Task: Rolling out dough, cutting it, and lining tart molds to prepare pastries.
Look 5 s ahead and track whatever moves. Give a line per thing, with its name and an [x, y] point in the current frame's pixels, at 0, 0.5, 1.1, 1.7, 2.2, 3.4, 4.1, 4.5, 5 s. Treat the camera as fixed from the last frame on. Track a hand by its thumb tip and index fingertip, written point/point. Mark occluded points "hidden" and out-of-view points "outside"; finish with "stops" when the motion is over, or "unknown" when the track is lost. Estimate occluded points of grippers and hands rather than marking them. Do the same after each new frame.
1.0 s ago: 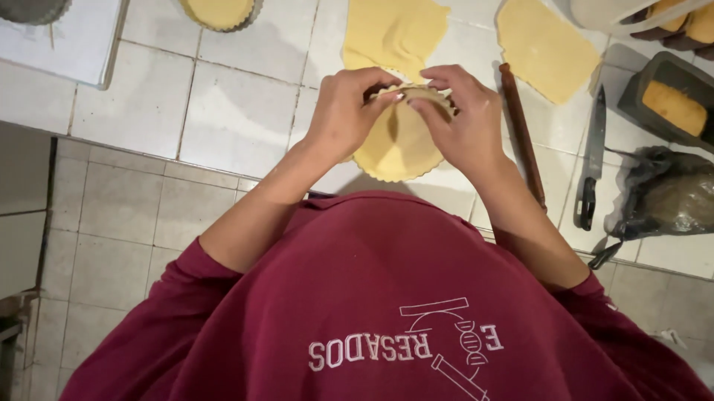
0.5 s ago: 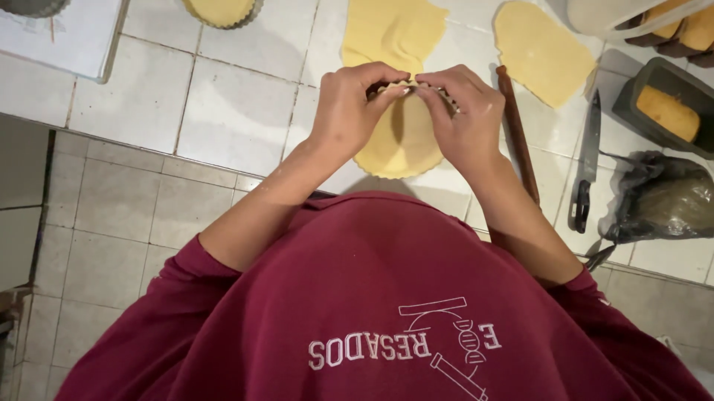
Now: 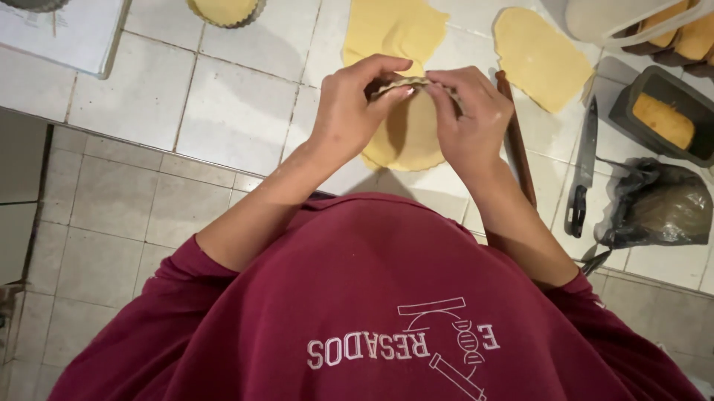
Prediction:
dough-lined fluted tart mold: [407, 125] [413, 117] [405, 122] [407, 118] [399, 120] [349, 122] [168, 59] stops
empty fluted metal tart mold: [33, 3] [33, 3] [33, 3] [33, 3] [33, 3] [33, 3] [33, 3] [33, 3] outside
left hand: [405, 88]/[405, 68] [402, 87]/[401, 66] [405, 85]/[406, 67] [398, 82]/[395, 59] [398, 84]/[397, 64] [331, 99]/[328, 103] [60, 12]/[49, 9] outside outside
right hand: [430, 85]/[434, 76] [442, 79]/[445, 71] [431, 83]/[438, 67] [436, 76]/[440, 69] [432, 81]/[438, 67] [402, 95]/[426, 49] [396, 111]/[401, 92] [430, 94]/[442, 85] [433, 110]/[442, 97]

